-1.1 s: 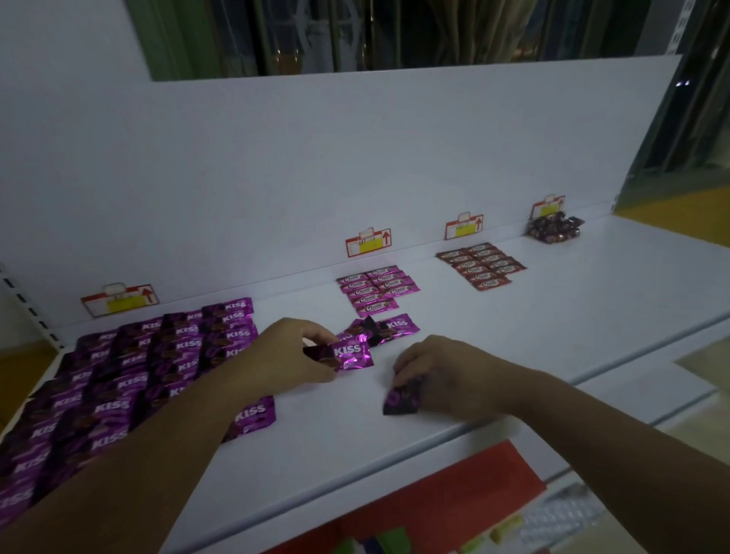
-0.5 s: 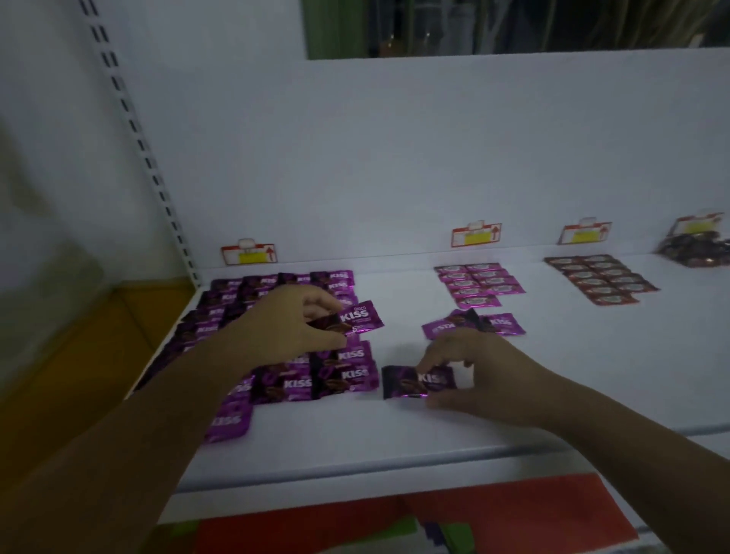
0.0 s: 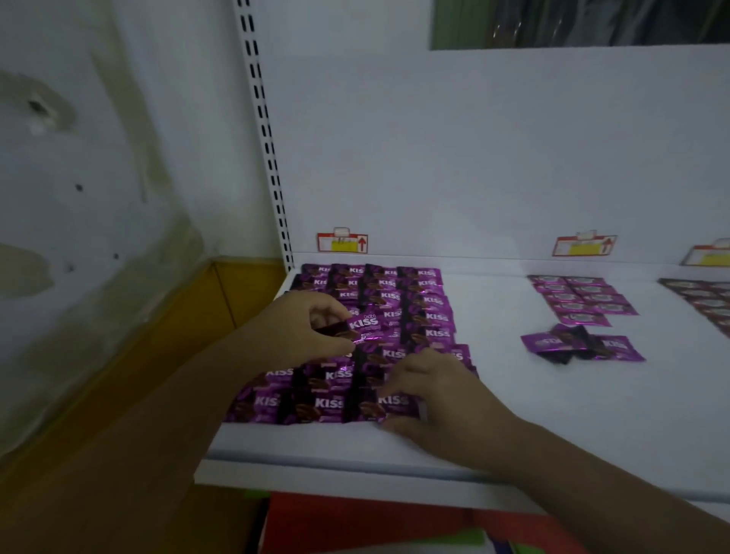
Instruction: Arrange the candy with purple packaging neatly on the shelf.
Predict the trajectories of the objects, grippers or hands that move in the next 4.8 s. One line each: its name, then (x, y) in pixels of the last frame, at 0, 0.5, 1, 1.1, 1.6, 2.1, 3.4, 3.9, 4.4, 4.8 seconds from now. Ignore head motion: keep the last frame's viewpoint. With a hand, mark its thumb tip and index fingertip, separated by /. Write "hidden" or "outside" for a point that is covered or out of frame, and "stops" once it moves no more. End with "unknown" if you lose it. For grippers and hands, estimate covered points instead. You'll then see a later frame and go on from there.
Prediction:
purple KISS candy packet: (351, 328) (384, 367) (386, 378) (387, 379) (386, 378) hidden hidden hidden hidden hidden
purple KISS candy packet: (442, 379) (442, 379) (459, 388) (454, 401) (438, 408) (437, 407) hidden hidden hidden hidden
purple KISS candy packet: (550, 340) (550, 340) (550, 340) (550, 340) (550, 340) (550, 340) (460, 258) (406, 251) (420, 266) (463, 260)
purple KISS candy packet: (610, 347) (610, 347) (610, 347) (610, 347) (610, 347) (604, 347) (566, 284) (471, 273) (462, 274) (463, 273)
left hand: (359, 342)/(358, 318) (387, 381)/(398, 349) (400, 411)/(408, 370) (399, 417)/(405, 382) (409, 398)/(411, 364) (534, 347)/(535, 327) (462, 270)/(463, 256) (412, 259)/(406, 237) (427, 273)/(424, 252) (474, 274)/(473, 245)
right hand: (378, 424)/(374, 398) (403, 390)/(409, 360) (472, 409)/(472, 386) (464, 420)/(466, 397) (451, 426)/(449, 399) (610, 368)/(604, 352) (562, 300)/(558, 268) (474, 277)/(478, 270) (466, 273)/(464, 269) (479, 264)/(486, 252)

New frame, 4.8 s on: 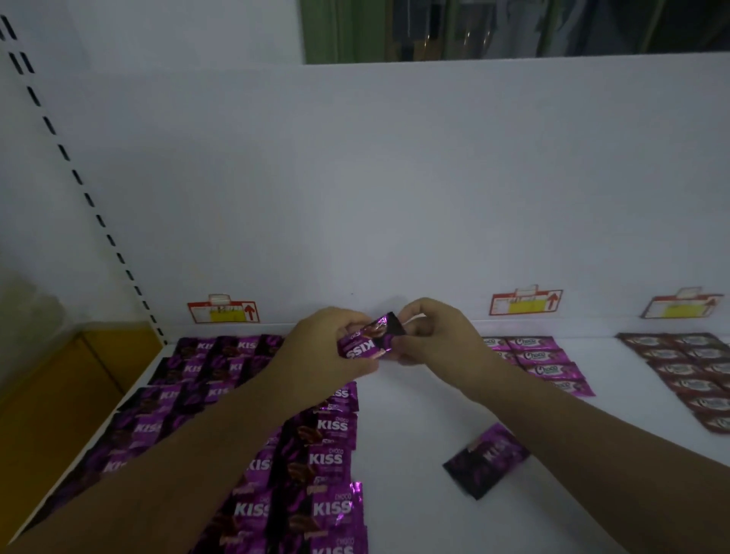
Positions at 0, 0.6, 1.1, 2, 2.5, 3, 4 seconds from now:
purple KISS candy packet: (370, 337) (388, 342) (388, 364) hidden hidden hidden (372, 368)
purple KISS candy packet: (486, 460) (486, 460) (486, 460) (486, 467) (447, 428) (421, 378) (419, 368)
left hand: (378, 363)/(378, 321) (367, 335)/(365, 333) (333, 364)/(336, 359) (436, 434)/(445, 409) (419, 418)/(422, 411) (391, 358)/(398, 381) (334, 391)/(341, 379)
right hand: (390, 343)/(395, 329) (384, 365)/(385, 343) (397, 372)/(392, 365) (493, 466)/(472, 436) (453, 430)/(459, 414) (432, 396)/(444, 386) (426, 382)/(429, 365)

